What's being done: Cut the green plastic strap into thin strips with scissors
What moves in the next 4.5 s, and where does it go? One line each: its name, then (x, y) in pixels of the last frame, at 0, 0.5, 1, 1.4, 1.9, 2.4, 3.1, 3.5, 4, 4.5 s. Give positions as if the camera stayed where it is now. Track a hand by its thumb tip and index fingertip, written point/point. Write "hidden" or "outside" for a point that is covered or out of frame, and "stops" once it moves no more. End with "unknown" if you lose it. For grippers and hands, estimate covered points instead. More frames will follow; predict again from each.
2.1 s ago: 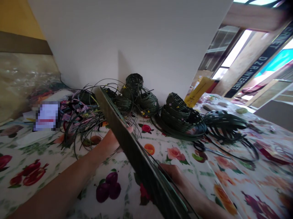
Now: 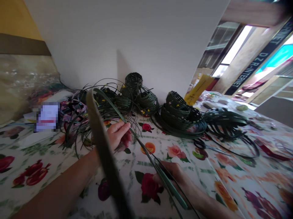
long green plastic strap: (114, 108) (116, 109) (116, 108) (117, 110) (119, 111) (123, 113) (130, 120) (127, 122) (123, 125) (136, 113)
black-handled cutting tool: (162, 168) (163, 170) (163, 169) (163, 170) (164, 170) (164, 166) (163, 161) (160, 163) (157, 166) (169, 158)
left hand: (133, 125)/(130, 136) (134, 127)/(131, 136) (134, 128)/(130, 137) (136, 129)/(132, 138) (137, 130)/(133, 140) (140, 131)/(138, 142) (155, 153)/(151, 159) (151, 156)/(156, 150) (150, 155)/(154, 155) (148, 148)/(147, 151)
right hand: (154, 176)/(164, 183) (154, 175)/(163, 183) (153, 175)/(164, 185) (153, 175)/(162, 183) (153, 176)/(163, 185) (155, 170)/(164, 177) (154, 166)/(163, 170) (155, 168)/(164, 172) (153, 173)/(160, 175) (159, 161)/(167, 166)

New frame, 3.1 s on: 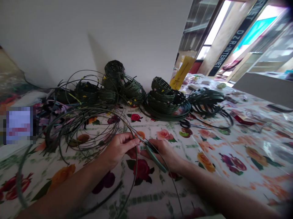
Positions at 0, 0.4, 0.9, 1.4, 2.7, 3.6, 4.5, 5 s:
long green plastic strap: (112, 112) (110, 115) (106, 119) (118, 104) (106, 111) (107, 117) (103, 115) (101, 111)
black-handled cutting tool: (150, 146) (148, 148) (146, 151) (155, 142) (155, 145) (154, 148) stops
left hand: (140, 140)/(138, 146) (137, 144)/(142, 137) (136, 143)/(140, 142) (132, 137)/(132, 140) (127, 126)/(125, 135) (121, 121)/(119, 133) (121, 122)/(118, 133) (116, 117)/(115, 128)
right hand: (142, 152)/(151, 154) (143, 154)/(152, 155) (142, 159)/(149, 159) (145, 147)/(154, 150) (147, 151)/(153, 154) (150, 156)/(153, 157) (147, 158)/(155, 161) (148, 156)/(156, 159)

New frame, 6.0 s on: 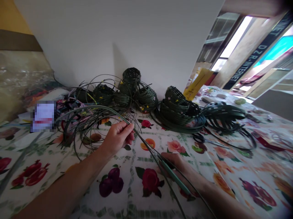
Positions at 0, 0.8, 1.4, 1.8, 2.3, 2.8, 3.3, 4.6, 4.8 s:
left hand: (135, 124)/(132, 136) (136, 126)/(132, 136) (137, 127)/(134, 136) (136, 125)/(133, 135) (134, 124)/(131, 133) (134, 124)/(131, 133) (136, 125)/(133, 135) (132, 123)/(129, 131) (133, 122)/(129, 131)
right hand: (159, 167)/(168, 173) (158, 168)/(169, 174) (156, 168)/(168, 173) (157, 169)/(167, 174) (158, 170)/(169, 173) (157, 170)/(168, 174) (156, 168)/(167, 173) (154, 172)/(166, 176) (155, 171)/(167, 176)

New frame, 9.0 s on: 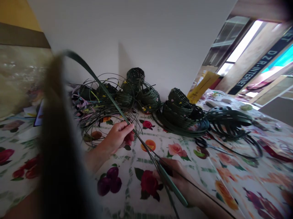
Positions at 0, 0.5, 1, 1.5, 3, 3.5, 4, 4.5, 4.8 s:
left hand: (136, 125)/(132, 134) (137, 125)/(132, 134) (134, 123)/(130, 130) (133, 122)/(130, 129) (134, 122)/(129, 130) (135, 123)/(130, 131) (134, 122)/(129, 130) (135, 123)/(130, 131) (133, 121)/(129, 128)
right hand: (156, 171)/(160, 176) (154, 172)/(166, 179) (155, 172)/(164, 177) (156, 173)/(162, 179) (156, 171)/(160, 175) (154, 172)/(161, 180) (155, 172)/(158, 175) (155, 174)/(157, 176) (155, 172)/(159, 177)

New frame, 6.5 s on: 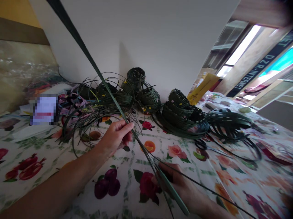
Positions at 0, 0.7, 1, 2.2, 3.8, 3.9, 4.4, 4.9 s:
left hand: (135, 124)/(129, 134) (134, 123)/(130, 133) (134, 123)/(130, 132) (135, 125)/(130, 133) (132, 122)/(127, 129) (132, 122)/(128, 130) (135, 123)/(129, 131) (132, 121)/(127, 128)

